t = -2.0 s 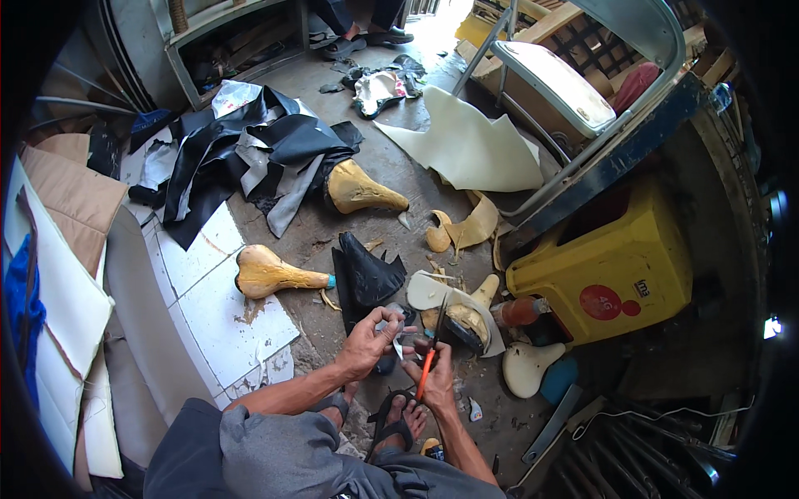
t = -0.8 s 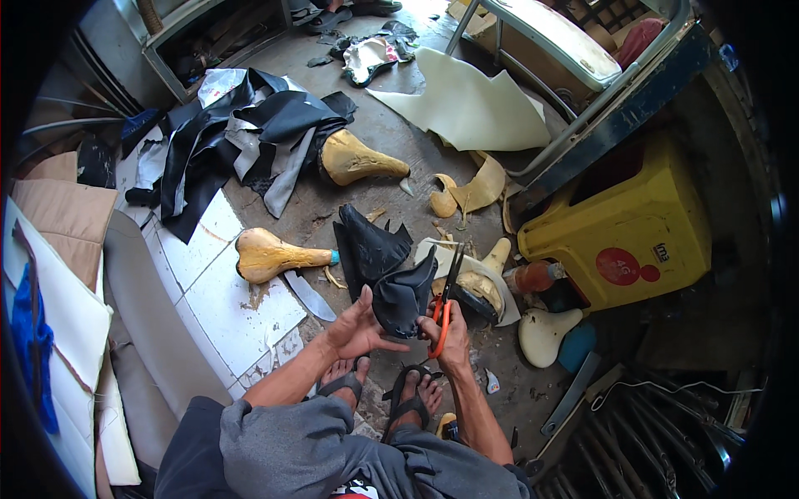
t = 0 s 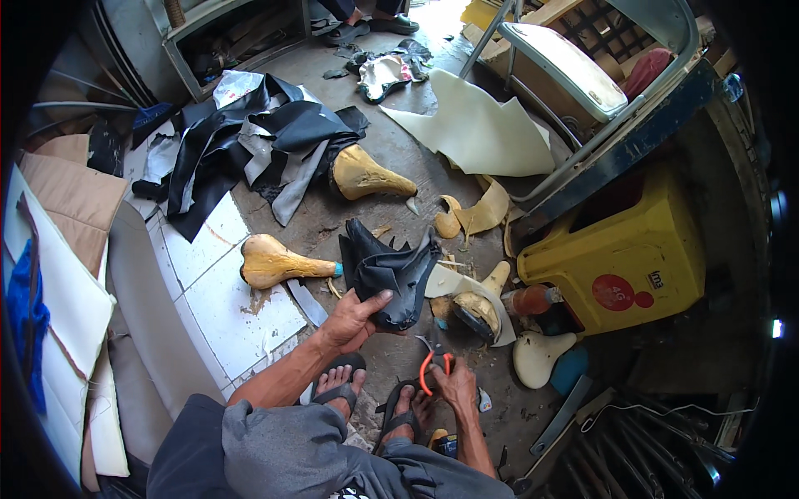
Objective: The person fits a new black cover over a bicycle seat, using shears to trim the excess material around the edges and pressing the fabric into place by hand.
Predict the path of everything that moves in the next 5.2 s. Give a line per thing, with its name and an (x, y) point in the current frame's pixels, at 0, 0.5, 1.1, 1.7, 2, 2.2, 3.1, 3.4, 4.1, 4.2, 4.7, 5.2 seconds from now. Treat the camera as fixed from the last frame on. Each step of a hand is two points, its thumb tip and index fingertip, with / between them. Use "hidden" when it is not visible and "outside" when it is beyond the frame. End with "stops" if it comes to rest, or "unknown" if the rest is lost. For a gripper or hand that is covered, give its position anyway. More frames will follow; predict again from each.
bicycle seat with black cover: (396, 287) (409, 300) (418, 310) (436, 307) (436, 295) (420, 285) (432, 292) (437, 296) (440, 300) (441, 299) (441, 288) (438, 289)
small white glue bottle: (484, 400) (484, 400) (484, 400) (484, 400) (484, 400) (484, 393) (479, 352) (464, 345) (451, 345) (450, 346) (469, 353) (449, 338)
left hand: (387, 294)/(396, 285) (402, 309)/(406, 297) (413, 324)/(417, 316) (418, 344)/(422, 330) (415, 334)/(416, 324) (403, 328)/(406, 314) (410, 341)/(419, 312) (414, 345)/(425, 314) (414, 346)/(423, 322) (414, 347)/(424, 323) (415, 338)/(423, 321) (417, 333)/(425, 317)
right hand: (432, 369)/(451, 364) (418, 347)/(418, 332) (429, 346)/(433, 342) (432, 340)/(434, 337) (441, 348)/(440, 341) (459, 354)/(456, 350) (475, 364)/(488, 349) (459, 354)/(470, 334) (453, 356)/(455, 335) (453, 355)/(454, 334) (455, 356)/(469, 342) (427, 336)/(436, 326)

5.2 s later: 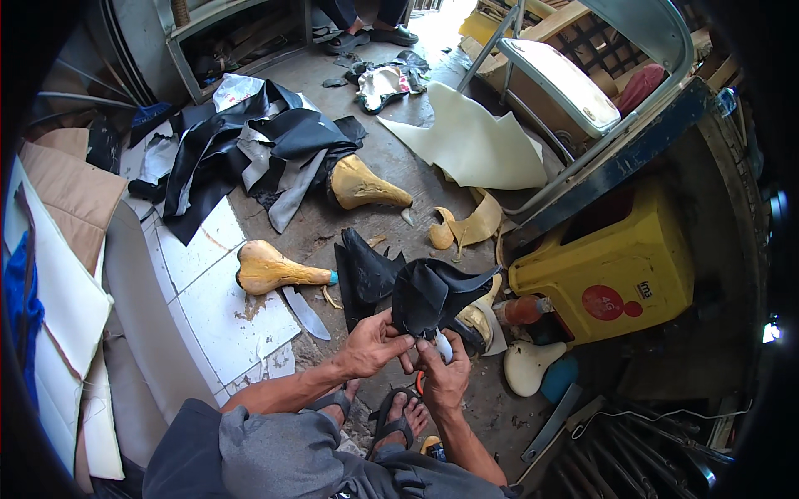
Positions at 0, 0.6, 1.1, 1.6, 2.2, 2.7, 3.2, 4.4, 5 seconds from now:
bicycle seat with black cover: (433, 298) (435, 306) (435, 307) (428, 305) (420, 296) (426, 302) (429, 316) (426, 332) (385, 376)
small white glue bottle: (443, 346) (444, 346) (442, 345) (441, 343) (478, 380) (488, 402) stops
left hand: (413, 341)/(420, 325) (412, 348)/(418, 333) (410, 329)/(413, 332) (404, 323)/(410, 328) (394, 314)/(393, 330) (399, 320)/(402, 329) (400, 332)/(409, 333) (394, 316)/(408, 328) (394, 397)/(412, 384)
right hand: (422, 344)/(431, 334) (428, 343)/(426, 341) (423, 343)/(426, 347) (432, 335)/(423, 336) (472, 375)/(479, 376) (476, 351)/(467, 350) (462, 323)/(456, 334) (476, 342)/(481, 323) (411, 402)/(412, 393)

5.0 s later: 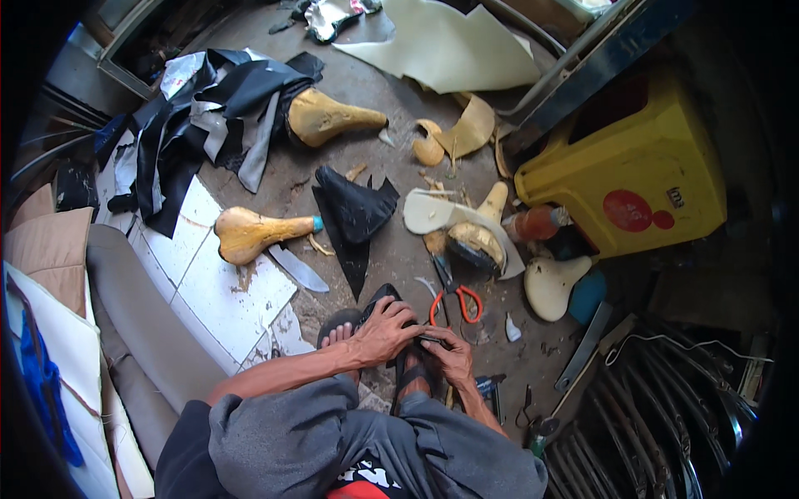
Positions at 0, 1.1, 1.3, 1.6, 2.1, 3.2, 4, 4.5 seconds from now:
orange-handled shears: (452, 293) (470, 361) (475, 382) (474, 385) (457, 367) (445, 366) (426, 360) (417, 357)
left hand: (407, 342)/(424, 324) (422, 347)/(429, 338) (422, 345)/(427, 338) (417, 342)/(422, 334) (410, 343)/(416, 335) stops
right hand: (427, 343)/(427, 333) (459, 386)/(466, 374) (457, 398)/(461, 393) (456, 397)/(458, 401) (442, 376)/(447, 387) (439, 375)/(440, 389) (423, 367)/(423, 377) (423, 355)/(416, 366)

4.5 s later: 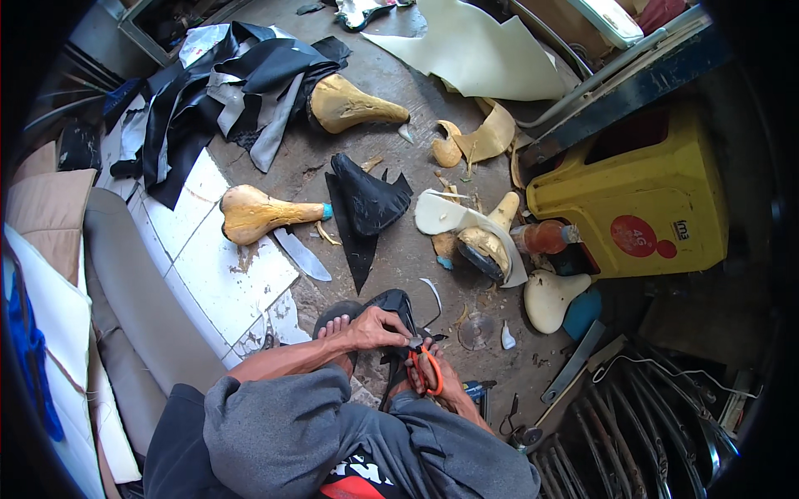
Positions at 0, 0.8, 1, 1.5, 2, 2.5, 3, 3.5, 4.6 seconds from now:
orange-handled shears: (421, 357) (419, 361) (418, 360) (421, 367) (420, 362) (421, 353) (433, 343) (442, 341) (459, 342)
left hand: (402, 342)/(406, 334) (400, 327)/(396, 321) (402, 317)/(398, 308) (399, 309)/(395, 298) (400, 310)/(397, 295) (400, 313)/(396, 300) (400, 319)/(396, 313) (399, 318)/(397, 312) (393, 313)/(397, 303)
right hand: (418, 354)/(409, 364) (421, 361)/(411, 368) (422, 364)/(412, 365) (425, 370)/(409, 376) (421, 367)/(405, 374) (413, 361)/(413, 357) (426, 347)/(434, 367) (437, 338)/(454, 368) (455, 354)/(479, 358)

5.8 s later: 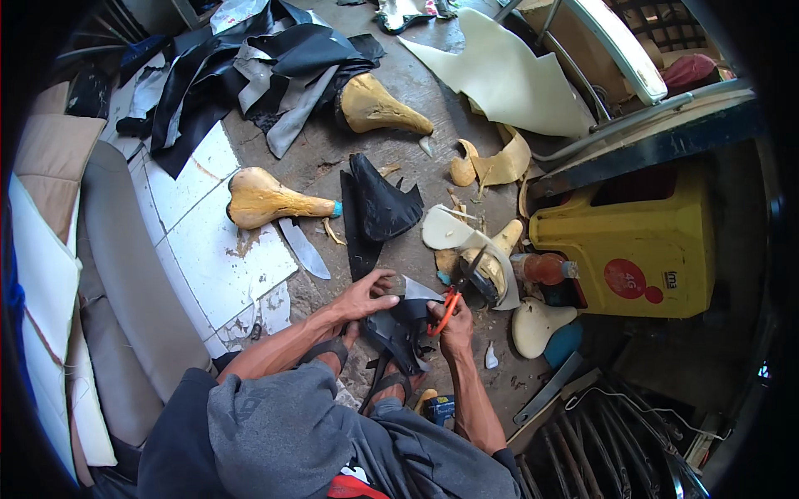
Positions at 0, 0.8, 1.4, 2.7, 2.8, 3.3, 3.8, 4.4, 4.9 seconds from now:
bicycle seat with black cover: (395, 328) (399, 237) (386, 261) (381, 268) (381, 268) (385, 265) (402, 268) (408, 283) (411, 295)
orange-handled shears: (453, 297) (447, 324) (429, 308) (454, 303) (456, 303) (474, 299) (430, 329) (454, 347) (454, 347)
left hand: (393, 300)/(393, 276) (402, 255)/(396, 207) (399, 251)/(400, 249) (400, 246)/(400, 249) (397, 239)/(397, 253) (389, 227)/(404, 249) (397, 247)/(415, 254) (417, 280)/(424, 276) (416, 299)/(425, 285)
right hand: (432, 303)/(441, 296) (433, 320)/(444, 311) (412, 318)/(427, 309) (442, 319)/(467, 303) (444, 319)/(468, 303) (454, 304)/(468, 300) (425, 338)/(443, 333) (452, 293)/(433, 296) (454, 292)/(445, 300)

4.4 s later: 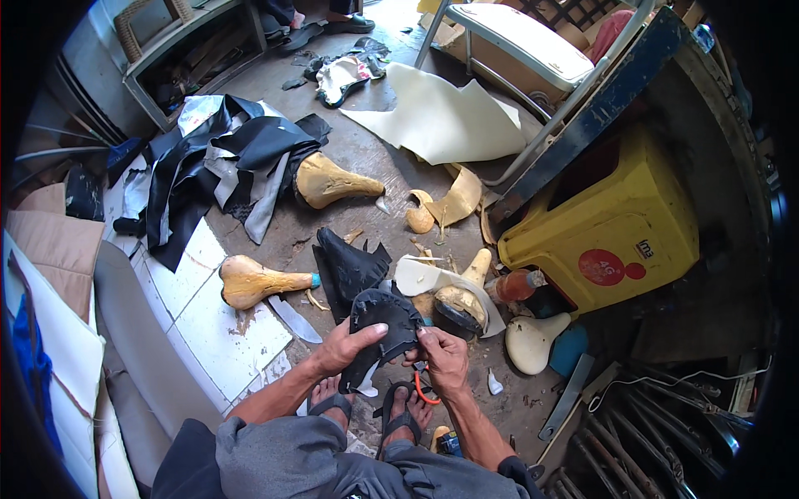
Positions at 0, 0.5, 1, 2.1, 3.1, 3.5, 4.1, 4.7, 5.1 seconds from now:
bicycle seat with black cover: (380, 331) (384, 341) (373, 325) (365, 323) (371, 316) (381, 320) (379, 321) (373, 316) (391, 331)
orange-handled shears: (423, 380) (423, 380) (418, 371) (455, 335) (429, 385) stops
small white glue bottle: (494, 383) (494, 383) (494, 383) (494, 383) (484, 371) (419, 322) (413, 321) (459, 359) hidden
left hand: (383, 326)/(394, 322) (387, 343)/(398, 330) (370, 325)/(387, 315) (367, 317)/(380, 320) (383, 342)/(374, 289) (397, 358)/(383, 294) (397, 364)/(379, 291) (373, 348)/(382, 305) (361, 346)/(404, 317)
right hand: (423, 332)/(409, 338) (422, 330)/(419, 339) (427, 381)/(437, 366) (454, 351)/(472, 331) (473, 374)/(486, 367) (420, 333)/(429, 323) (410, 330)/(420, 325) (460, 364)/(467, 357) (447, 327)/(434, 323)

